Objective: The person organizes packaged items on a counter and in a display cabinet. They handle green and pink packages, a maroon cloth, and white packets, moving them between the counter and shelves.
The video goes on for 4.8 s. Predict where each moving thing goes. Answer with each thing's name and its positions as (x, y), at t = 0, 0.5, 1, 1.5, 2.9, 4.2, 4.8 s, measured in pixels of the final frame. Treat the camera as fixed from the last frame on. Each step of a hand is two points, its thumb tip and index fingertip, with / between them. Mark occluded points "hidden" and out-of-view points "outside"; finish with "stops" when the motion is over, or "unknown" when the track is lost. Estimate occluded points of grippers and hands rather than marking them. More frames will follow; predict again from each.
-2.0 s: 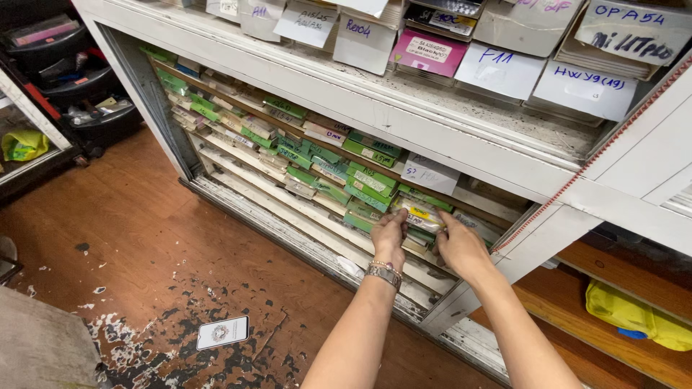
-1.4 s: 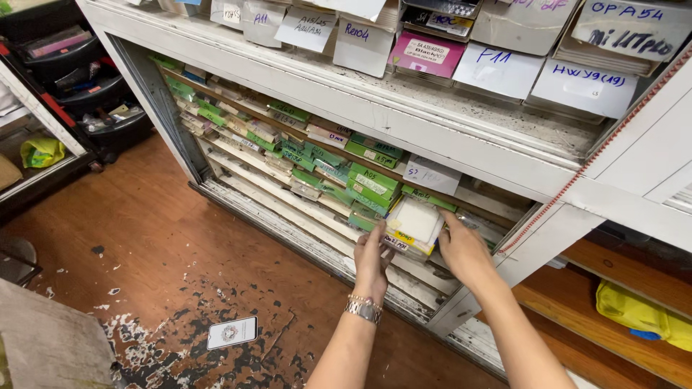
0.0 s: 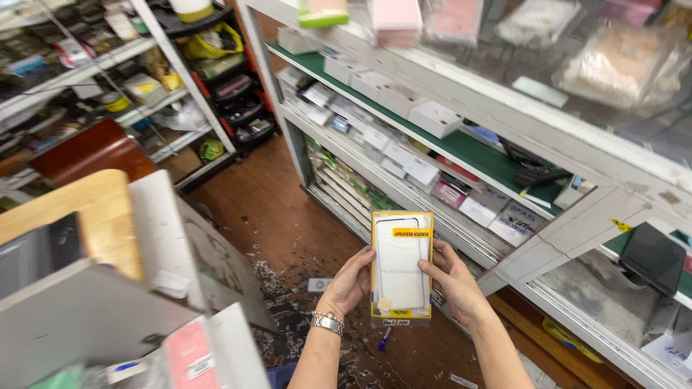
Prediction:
clear plastic box with yellow trim: (401, 266) (275, 350) outside outside outside outside outside
left hand: (373, 251)/(387, 247) (198, 319)/(258, 296) outside outside outside outside outside
right hand: (421, 261)/(425, 241) (288, 331)/(297, 293) outside outside outside outside outside

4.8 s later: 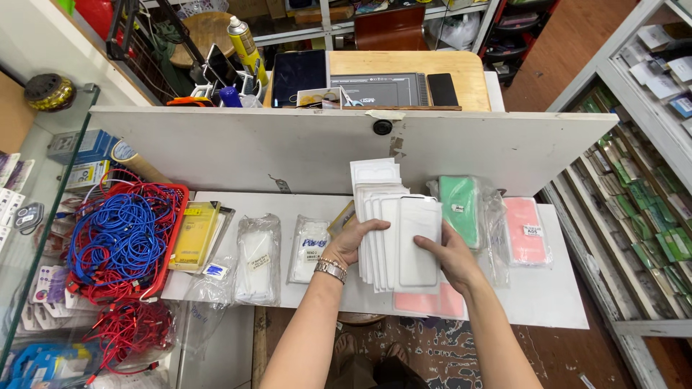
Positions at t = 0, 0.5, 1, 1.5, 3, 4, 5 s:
stack of white screen protector packets: (389, 230) (392, 230) (380, 222) (404, 225) (455, 238) (393, 221) (363, 221)
small bunch of black-edged screen protector packets: (419, 241) (424, 243) (424, 245) (440, 254) (529, 283) stops
left hand: (385, 225)/(391, 209) (386, 222)/(391, 206) (383, 221)/(391, 206) (407, 225)/(417, 217) (454, 229)/(459, 223) (377, 208)/(390, 203) (343, 213)/(354, 205)
right hand: (421, 238)/(428, 218) (424, 239)/(423, 227) (425, 241)/(424, 234) (442, 249)/(439, 244) (478, 249)/(479, 241) (418, 233)/(418, 223) (425, 216)/(419, 209)

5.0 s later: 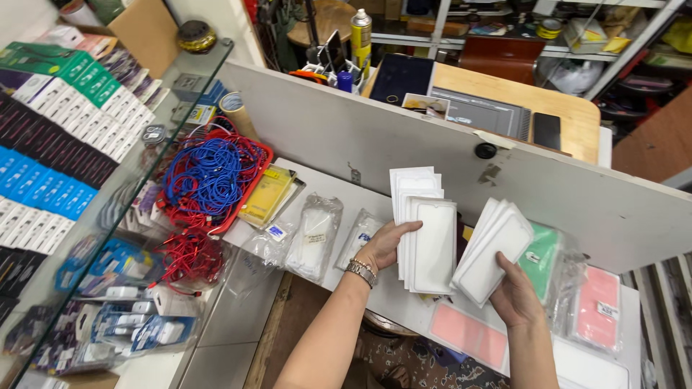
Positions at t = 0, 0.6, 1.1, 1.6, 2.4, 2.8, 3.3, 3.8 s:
stack of white screen protector packets: (432, 238) (432, 239) (452, 252) (458, 228) (379, 195) (396, 185) (384, 235) (392, 247)
left hand: (418, 224)/(429, 220) (398, 223)/(411, 221) (437, 235)/(440, 233) (399, 231)/(408, 234) (344, 186)/(360, 199) (341, 179)/(359, 192) (297, 192)/(303, 191) (332, 243)/(307, 195)
right hand: (499, 256)/(492, 247) (460, 251)/(456, 245) (466, 261)/(462, 252) (454, 244)/(459, 230) (363, 200)/(375, 195) (379, 198)/(392, 193) (381, 240)/(392, 236) (391, 252)/(399, 247)

